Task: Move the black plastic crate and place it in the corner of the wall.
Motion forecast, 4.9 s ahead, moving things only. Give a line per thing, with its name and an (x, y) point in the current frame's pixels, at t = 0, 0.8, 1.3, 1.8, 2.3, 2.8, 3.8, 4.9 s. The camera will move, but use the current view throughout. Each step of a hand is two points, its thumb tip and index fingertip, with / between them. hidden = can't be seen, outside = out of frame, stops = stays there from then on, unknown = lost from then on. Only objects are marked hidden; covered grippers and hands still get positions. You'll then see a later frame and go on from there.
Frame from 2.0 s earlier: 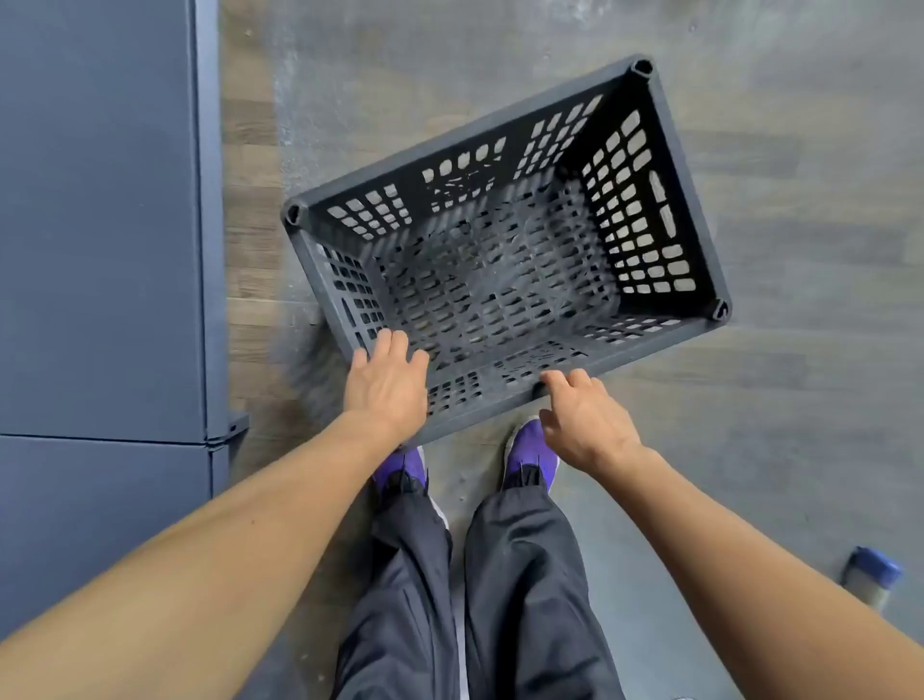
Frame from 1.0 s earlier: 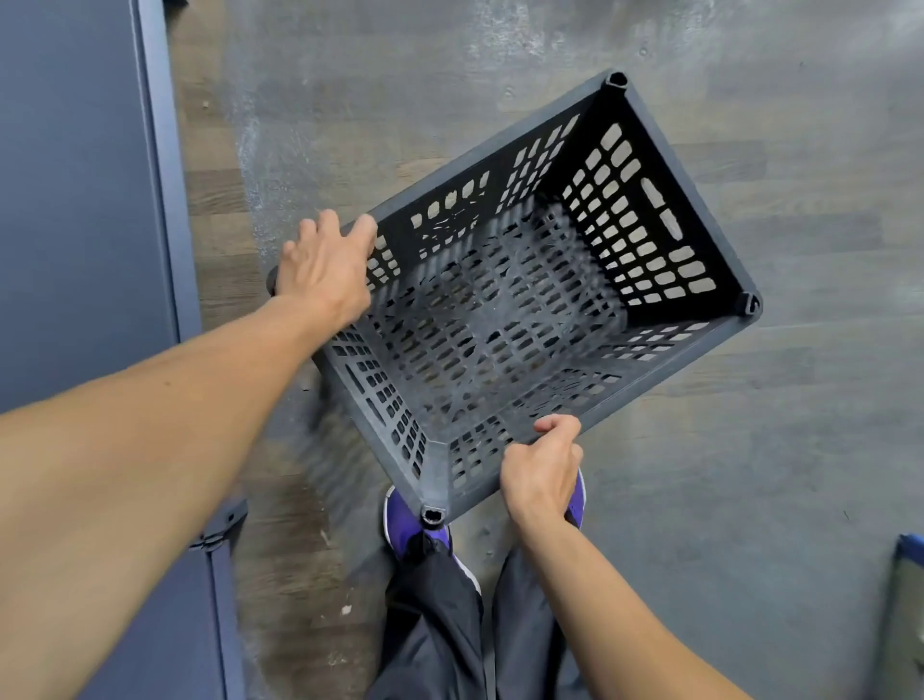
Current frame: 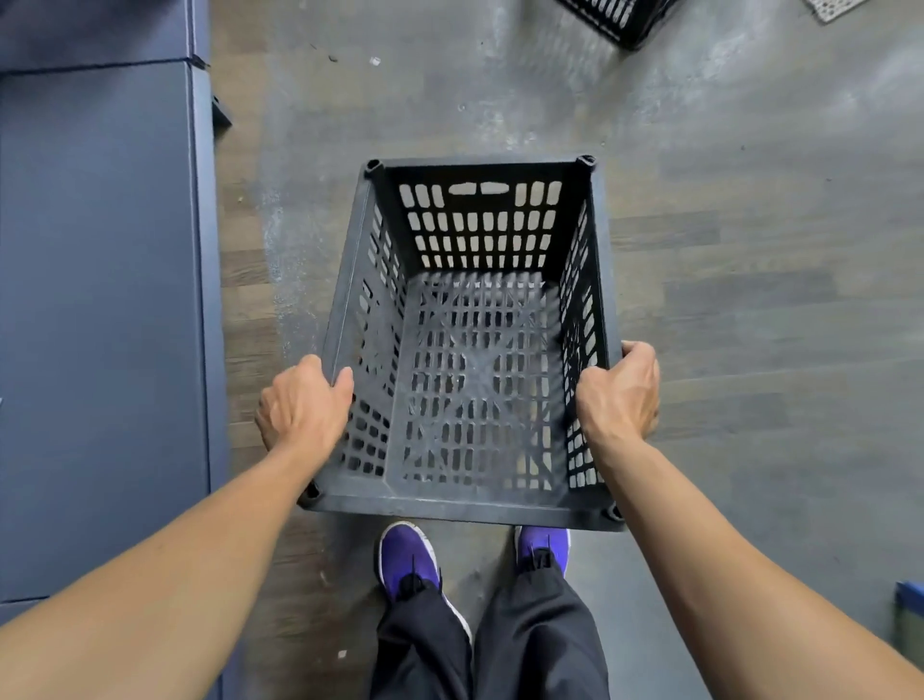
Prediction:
black plastic crate: (474, 346) outside hidden hidden hidden hidden hidden hidden
right hand: (609, 378)/(628, 348) outside unknown

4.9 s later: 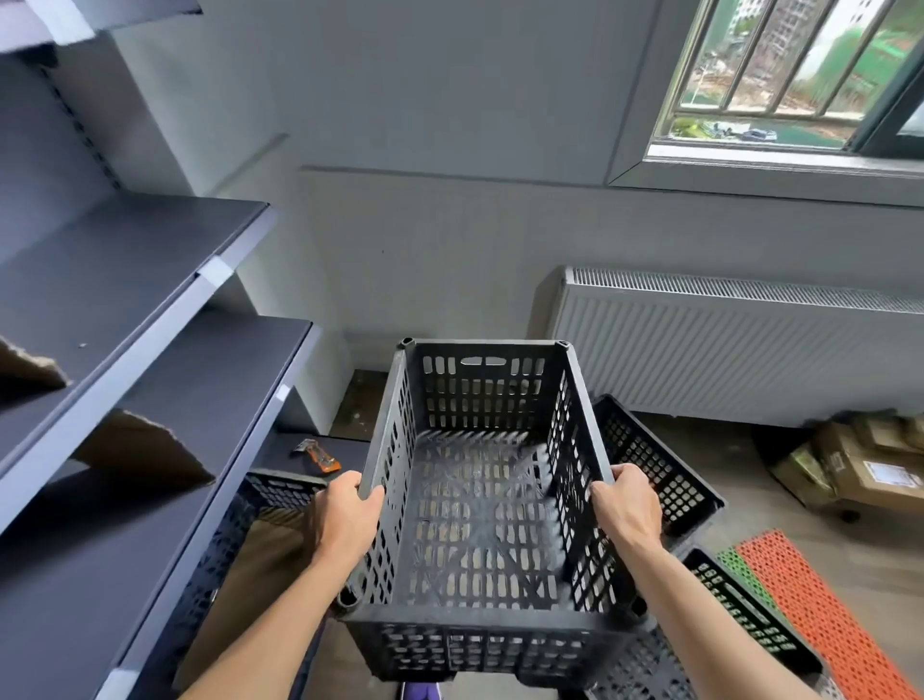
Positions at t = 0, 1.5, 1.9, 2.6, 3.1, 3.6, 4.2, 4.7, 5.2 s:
black plastic crate: (487, 505) (468, 366) (453, 359) (445, 391) (452, 410) (455, 416) (456, 413) (457, 406) (458, 405)
left hand: (379, 487)/(364, 508) (404, 325)/(400, 336) (392, 326)/(387, 334) (396, 378)/(390, 385) (423, 423)/(418, 429) (453, 447)/(450, 458) (453, 429)/(438, 438) (453, 437)/(452, 429) (455, 441)/(447, 434)
right hand: (600, 492)/(599, 480) (541, 316)/(541, 314) (513, 317)/(512, 317) (493, 357)/(496, 353) (488, 371)/(488, 366) (486, 380)/(494, 371) (488, 395)/(487, 385) (481, 442)/(483, 448) (460, 445)/(471, 450)

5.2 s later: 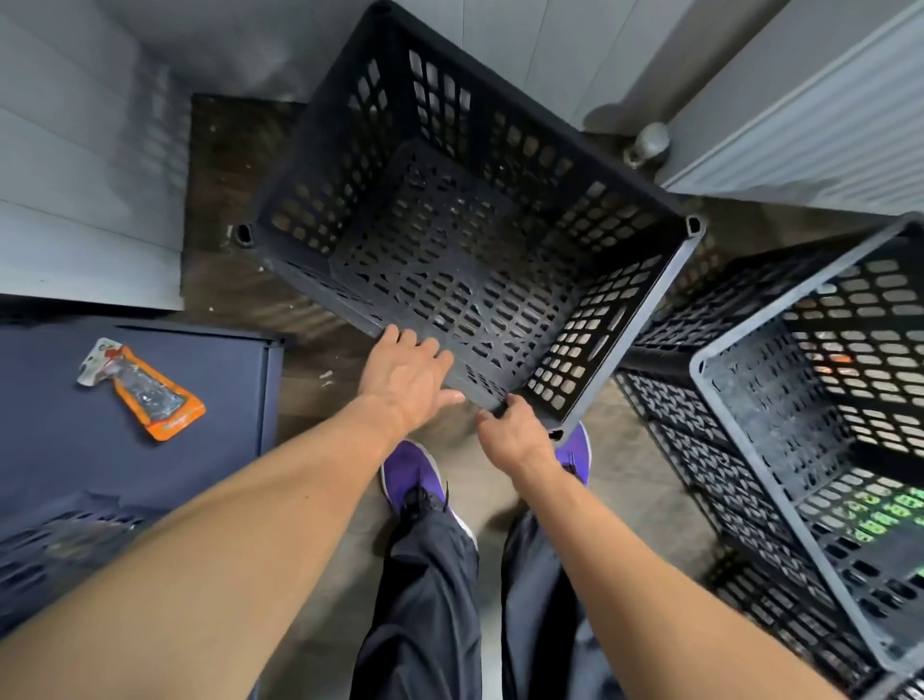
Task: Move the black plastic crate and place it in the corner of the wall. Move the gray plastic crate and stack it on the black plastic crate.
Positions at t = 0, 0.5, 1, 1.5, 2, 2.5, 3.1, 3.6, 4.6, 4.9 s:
black plastic crate: (462, 231) (408, 194) (400, 185) (437, 185) (400, 182) stops
left hand: (464, 388)/(439, 350) (477, 322)/(441, 307) (373, 322)/(391, 292) (409, 309)/(425, 286) (548, 339)/(554, 314) (825, 463)/(799, 436) outside (845, 537)/(824, 500) (711, 377)/(743, 318) (731, 376)/(740, 354)
right hand: (479, 412)/(504, 401) (510, 351)/(522, 303) (522, 288)/(520, 282) (559, 297)/(557, 293) (589, 343)/(580, 323) (813, 476)/(779, 449) outside (888, 582)/(863, 586) (745, 444)/(723, 442) (764, 479)/(747, 470)

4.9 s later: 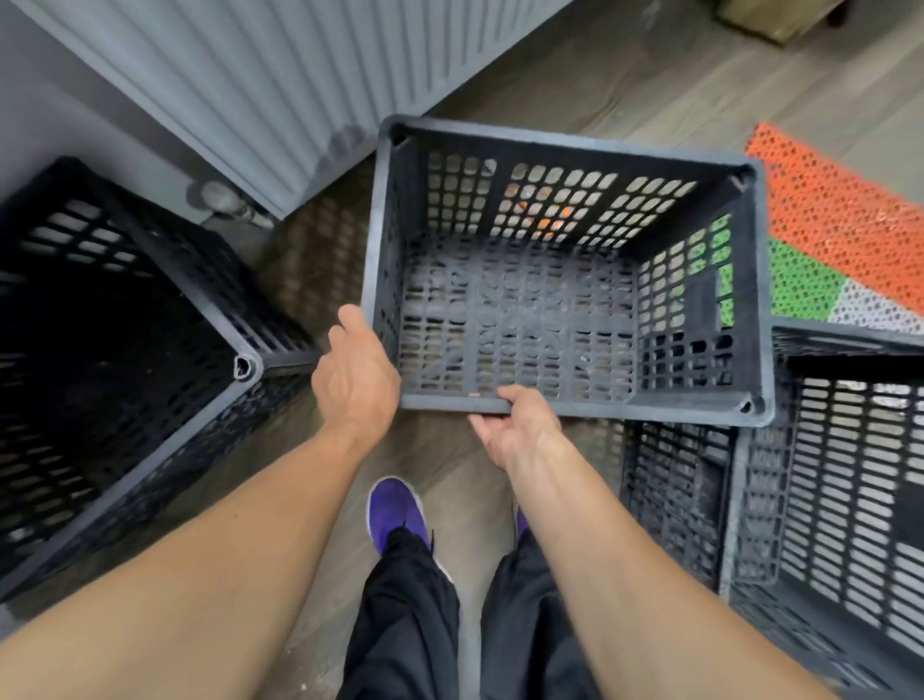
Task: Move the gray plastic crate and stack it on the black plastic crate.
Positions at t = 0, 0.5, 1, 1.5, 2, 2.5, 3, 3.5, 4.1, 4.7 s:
gray plastic crate: (556, 281) (537, 299) (508, 304) (484, 284) (348, 317) (37, 448) outside outside outside outside
left hand: (373, 351)/(357, 331) (363, 379)/(341, 377) (261, 411)/(222, 408) (74, 567)/(3, 588) outside outside outside outside outside outside
right hand: (488, 393)/(486, 389) (545, 407)/(544, 449) (605, 461)/(568, 427) (670, 482)/(586, 461) outside/(485, 689) outside outside outside outside outside

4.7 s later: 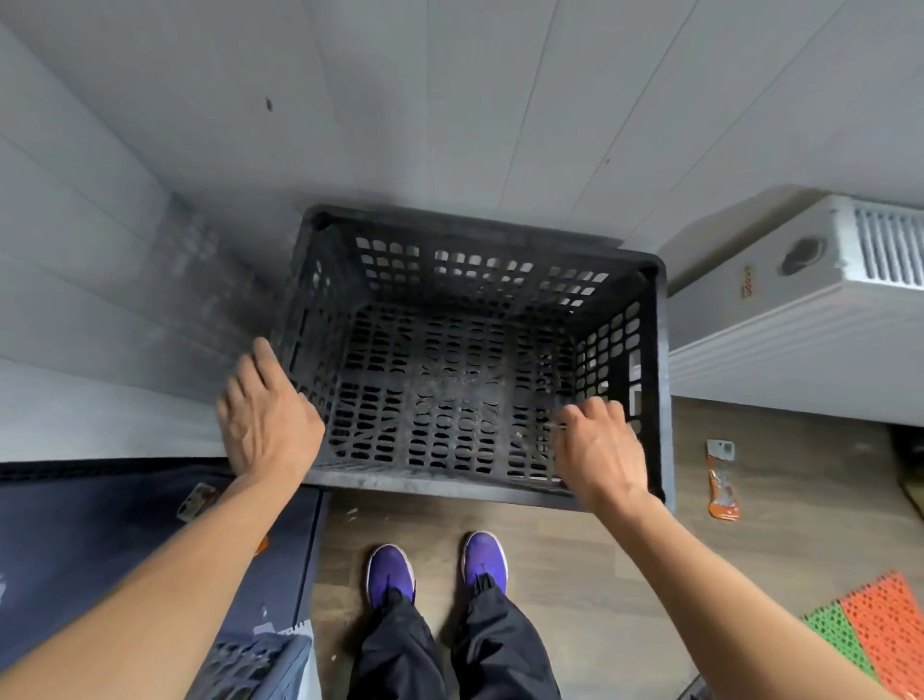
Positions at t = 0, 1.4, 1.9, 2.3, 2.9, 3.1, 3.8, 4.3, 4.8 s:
left hand: (299, 405)/(258, 348) (328, 335)/(281, 292) (284, 335)/(276, 308) (274, 333)/(266, 302) (285, 331)/(272, 302) (270, 403)/(250, 381) (363, 440)/(237, 432) (428, 475)/(368, 436) (459, 470)/(436, 450)
right hand: (563, 424)/(565, 418) (654, 376)/(648, 340) (639, 373)/(629, 340) (660, 382)/(655, 314) (658, 382)/(671, 322) (653, 434)/(671, 379) (637, 483)/(697, 447) (573, 450)/(614, 423) (501, 476)/(504, 462)

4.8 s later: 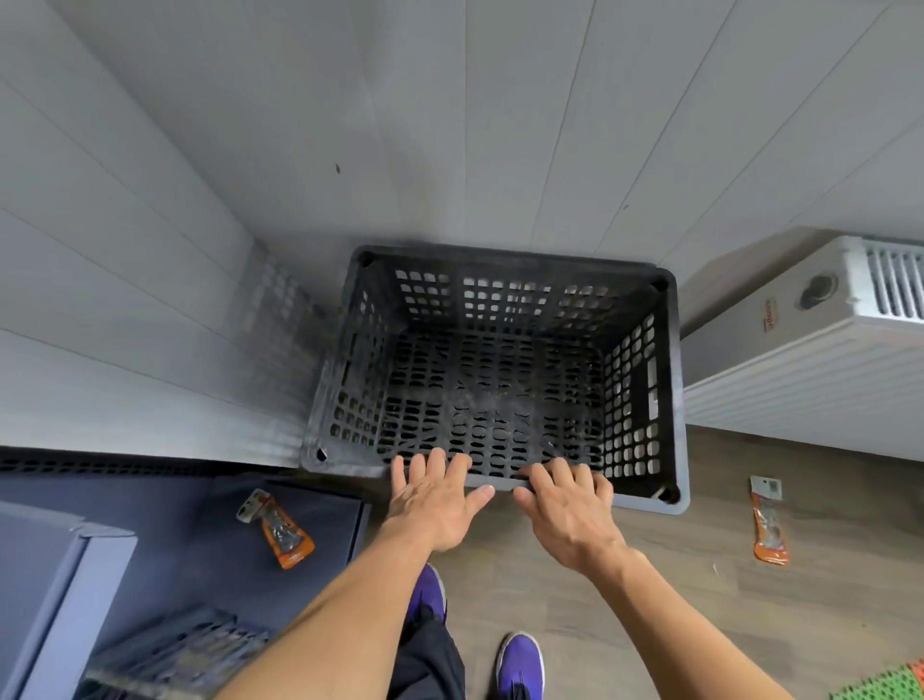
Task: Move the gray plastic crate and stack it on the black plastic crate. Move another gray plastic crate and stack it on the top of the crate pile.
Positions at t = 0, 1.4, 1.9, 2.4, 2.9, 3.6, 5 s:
left hand: (486, 481)/(466, 463) outside/(363, 678) outside outside outside outside outside
right hand: (524, 488)/(528, 477) (438, 664)/(423, 624) outside outside outside outside outside

